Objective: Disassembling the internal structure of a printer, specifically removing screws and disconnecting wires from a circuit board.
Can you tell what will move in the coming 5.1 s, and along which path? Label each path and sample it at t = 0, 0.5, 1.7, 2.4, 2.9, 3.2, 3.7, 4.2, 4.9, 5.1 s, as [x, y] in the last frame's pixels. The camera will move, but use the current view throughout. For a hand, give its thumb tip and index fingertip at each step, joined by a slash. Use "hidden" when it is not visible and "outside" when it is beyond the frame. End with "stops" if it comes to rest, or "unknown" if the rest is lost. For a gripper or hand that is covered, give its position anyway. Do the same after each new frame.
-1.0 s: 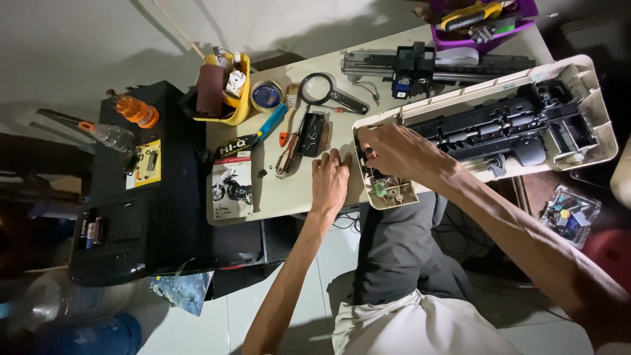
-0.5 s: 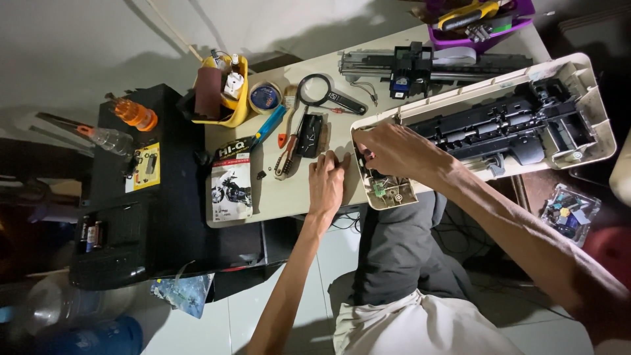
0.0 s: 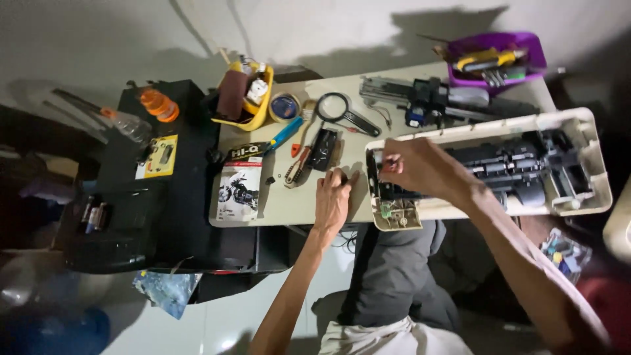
red-handled screwdriver: [389, 163] [355, 132] stops
left hand: [348, 185]/[358, 174] [340, 188]/[350, 170] [343, 179]/[344, 170] [335, 175]/[332, 171] [336, 175]/[328, 166] [337, 176]/[330, 165] [328, 172]/[324, 167] [324, 171]/[321, 168] [330, 172]/[326, 166] [335, 172]/[329, 164]
right hand: [383, 171]/[378, 151] [357, 140]/[350, 123] [349, 169]/[350, 163] [358, 169]/[362, 168] [334, 171]/[342, 169] [335, 168]/[350, 169] [337, 174]/[346, 173] [349, 171]/[351, 174] [352, 215]/[358, 222] [356, 220]/[358, 224]

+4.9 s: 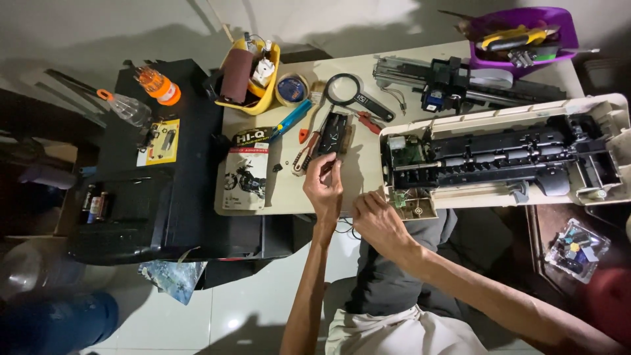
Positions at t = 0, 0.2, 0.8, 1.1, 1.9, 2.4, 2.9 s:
small thin metal spring: hidden hidden [358, 169] [364, 163] [359, 163] [364, 168] [372, 152]
left hand: [338, 161]/[335, 154] [343, 162]/[338, 153] [357, 167]/[355, 163] [361, 168]/[358, 166] [366, 169]/[362, 168] [368, 171]/[364, 168] [362, 170]/[364, 162]
right hand: [360, 207]/[366, 213] [364, 212]/[365, 215] [370, 183]/[372, 180] [372, 161]/[372, 154] [364, 162]/[360, 159] [366, 162]/[364, 157] [382, 155]/[383, 149]

